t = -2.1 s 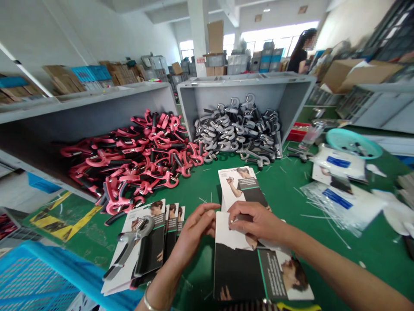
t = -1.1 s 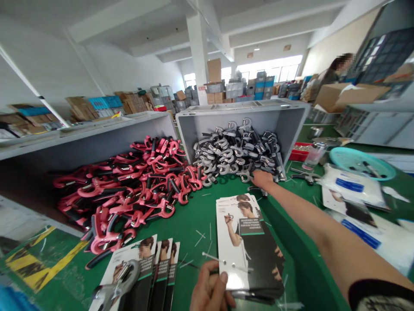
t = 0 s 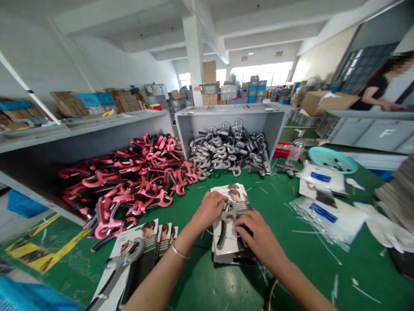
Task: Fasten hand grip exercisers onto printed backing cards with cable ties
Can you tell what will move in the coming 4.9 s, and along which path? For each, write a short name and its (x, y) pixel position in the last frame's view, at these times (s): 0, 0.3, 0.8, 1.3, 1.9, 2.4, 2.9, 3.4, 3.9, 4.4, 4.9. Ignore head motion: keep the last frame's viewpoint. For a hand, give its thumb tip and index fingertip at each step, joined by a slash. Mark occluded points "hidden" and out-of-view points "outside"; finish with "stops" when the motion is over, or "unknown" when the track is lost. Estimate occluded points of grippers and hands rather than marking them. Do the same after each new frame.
white cable tie: (213, 235) (213, 235) (213, 235) (213, 235) (213, 235) (212, 234) (211, 234) (210, 233) (219, 225) (226, 229) (223, 226)
left hand: (223, 204)/(229, 203) (229, 210)/(231, 209) (229, 210)/(232, 210) (229, 212)/(231, 212) (228, 212)/(231, 212) (227, 205)/(227, 210) (231, 240)/(227, 229) (206, 234)/(211, 229) (221, 232)/(224, 228) (224, 234)/(226, 233) (224, 234)/(228, 234)
right hand: (236, 229)/(235, 230) (232, 212)/(233, 214) (232, 220)/(232, 225) (232, 217)/(231, 223) (232, 218)/(231, 224) (232, 212)/(228, 209) (232, 213)/(228, 210) (228, 234)/(229, 239) (229, 228)/(229, 230) (233, 232)/(233, 236) (228, 233)/(229, 235)

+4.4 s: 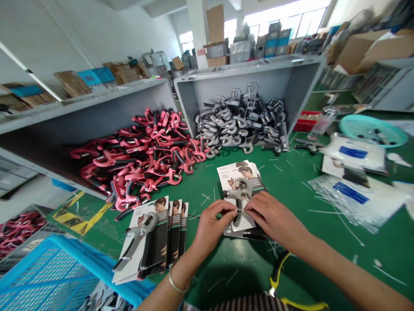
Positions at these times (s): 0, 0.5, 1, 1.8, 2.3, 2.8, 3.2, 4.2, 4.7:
printed backing card: (245, 209) (243, 208) (245, 207) (245, 206) (246, 202) (251, 199) (246, 208) (214, 173) (153, 207)
grey hand grip exerciser: (245, 197) (243, 196) (244, 192) (238, 197) (243, 202) (245, 207) (243, 206) (218, 174) (148, 204)
yellow and black cutting pliers: (278, 288) (278, 288) (278, 288) (281, 289) (291, 250) (291, 247) (270, 234) (247, 220) (266, 226)
white cable tie: (239, 211) (237, 209) (237, 212) (231, 215) (236, 236) (241, 240) hidden hidden hidden
left hand: (236, 212)/(238, 211) (236, 212)/(240, 212) (238, 220)/(237, 210) (231, 202)/(223, 196) (235, 213)/(227, 192) (239, 218)/(234, 191) (235, 211)/(228, 194) (220, 187)/(209, 178) (134, 216)/(132, 206)
right hand: (246, 211)/(245, 215) (241, 212)/(242, 213) (241, 213)/(241, 216) (298, 301)/(273, 265) (303, 264)/(281, 262) (287, 242)/(280, 252) (271, 247)/(268, 248) (250, 222)/(245, 208) unknown

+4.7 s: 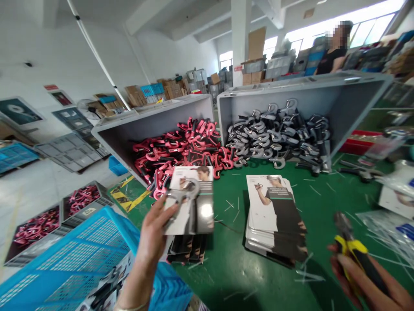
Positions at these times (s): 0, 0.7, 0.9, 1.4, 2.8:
yellow and black cutting pliers: (294, 248) (312, 266) stops
white cable tie: hidden hidden (369, 230) (359, 231) (279, 231)
left hand: (178, 204)/(175, 196) (252, 211)/(244, 196) (267, 210)/(257, 194) (263, 211)/(255, 195) (247, 210)/(246, 202)

